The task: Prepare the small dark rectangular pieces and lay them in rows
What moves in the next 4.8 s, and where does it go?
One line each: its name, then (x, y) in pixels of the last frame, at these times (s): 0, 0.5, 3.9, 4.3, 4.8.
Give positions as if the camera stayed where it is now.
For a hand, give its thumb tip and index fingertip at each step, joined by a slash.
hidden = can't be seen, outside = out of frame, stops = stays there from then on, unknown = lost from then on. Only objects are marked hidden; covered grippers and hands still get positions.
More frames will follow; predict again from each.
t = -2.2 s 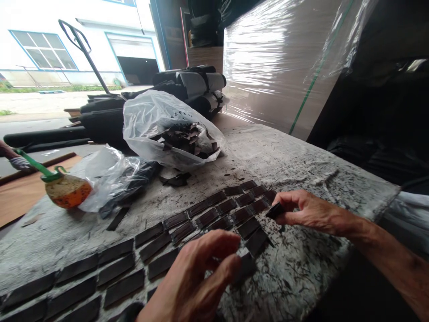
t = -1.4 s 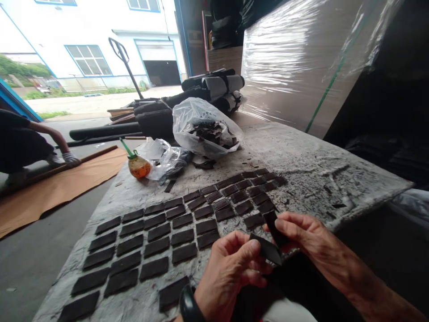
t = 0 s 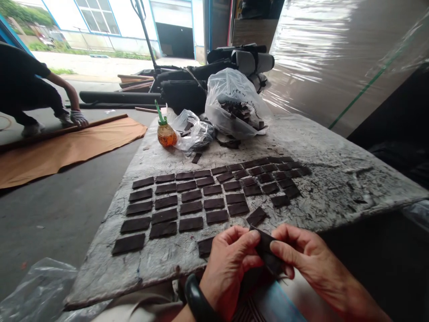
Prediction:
stack of dark rectangular pieces: (267, 250) (267, 238) (259, 223) (256, 230) (259, 226)
small dark rectangular piece: (292, 192) (292, 192) (295, 219) (278, 237) hidden
left hand: (260, 230)/(254, 242) (267, 236)/(253, 221) (286, 216)/(275, 218) (277, 218)/(274, 235) (267, 210)/(269, 224)
right hand: (266, 243)/(272, 252) (271, 231)/(271, 242) (295, 222)/(304, 226) (277, 235)/(280, 247) (287, 206)/(283, 209)

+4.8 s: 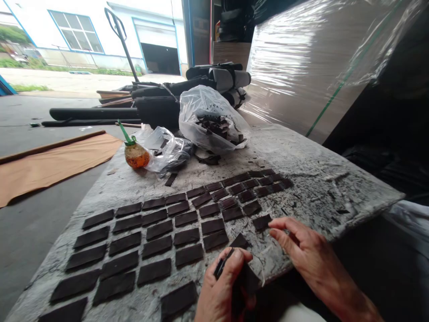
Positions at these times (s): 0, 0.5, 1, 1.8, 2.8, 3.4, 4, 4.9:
stack of dark rectangular pieces: (236, 271) (236, 276) (229, 266) (226, 274) (239, 281) (235, 282) (238, 282) (230, 275)
small dark rectangular piece: (262, 222) (260, 224) (259, 253) (236, 272) (259, 268) (249, 265) (252, 265) (254, 265)
left hand: (242, 249)/(249, 264) (234, 246)/(243, 250) (250, 253)/(246, 252) (221, 249)/(232, 235) (274, 282)/(272, 297) (264, 275)/(268, 301) (266, 271)/(266, 295) (256, 262)/(255, 275)
right hand: (268, 234)/(266, 236) (267, 225)/(266, 220) (262, 256)/(274, 255) (243, 285)/(241, 282) (267, 253)/(269, 261) (260, 259)/(259, 263) (265, 264)/(265, 271) (256, 259)/(259, 249)

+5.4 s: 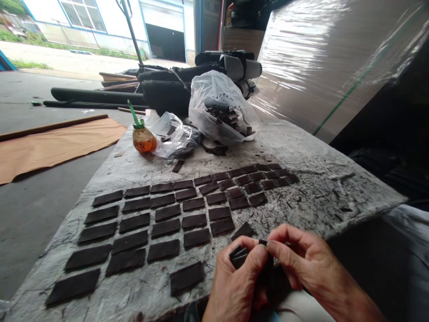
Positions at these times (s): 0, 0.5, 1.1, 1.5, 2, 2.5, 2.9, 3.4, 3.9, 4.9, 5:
stack of dark rectangular pieces: (240, 257) (237, 255) (232, 253) (227, 253) (229, 254) (247, 266) (250, 270) (253, 275) (258, 285) stops
small dark rectangular piece: (265, 249) (266, 252) (264, 261) (259, 257) (261, 258) (275, 251) (279, 255) (297, 287) (305, 307) (289, 289) (288, 290)
left hand: (268, 244)/(264, 259) (262, 241)/(260, 255) (257, 237)/(251, 252) (254, 235)/(245, 248) (252, 236)/(244, 251) (278, 264)/(269, 274) (289, 263)/(274, 275) (291, 284)/(278, 285) (302, 298)/(288, 301) (288, 281)/(275, 299) (286, 280)/(276, 296)
right hand: (266, 240)/(270, 252) (266, 246)/(268, 250) (263, 244)/(267, 259) (266, 263)/(270, 279) (264, 257)/(272, 277) (276, 246)/(274, 246) (286, 248)/(290, 253) (283, 260)/(283, 261) (286, 275)/(294, 277) (282, 272)/(285, 285) (283, 272)/(291, 287)

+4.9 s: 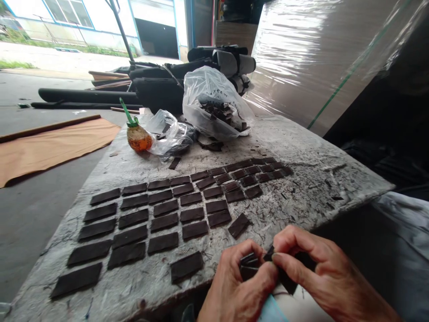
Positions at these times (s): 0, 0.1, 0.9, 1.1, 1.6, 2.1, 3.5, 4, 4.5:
stack of dark rectangular pieces: (249, 266) (250, 268) (249, 267) (249, 265) (246, 260) (241, 258) hidden hidden (224, 242)
small dark rectangular piece: (280, 269) (279, 270) (277, 271) (278, 272) (267, 260) (270, 264) hidden hidden hidden
small dark rectangular piece: (253, 191) (253, 191) (253, 191) (253, 191) (253, 191) (253, 191) (253, 191) (252, 192) (253, 236)
left hand: (279, 262)/(268, 278) (277, 261)/(268, 276) (270, 261)/(268, 280) (272, 262)/(269, 277) (275, 254)/(264, 270) (270, 250)/(262, 266) unknown
right hand: (274, 255)/(277, 266) (275, 254)/(281, 267) (267, 250)/(272, 251) (269, 247)/(269, 241) (261, 245)/(272, 266) (267, 247)/(273, 272) (259, 217)/(262, 231) (255, 191)/(251, 192) (251, 235)/(260, 236)

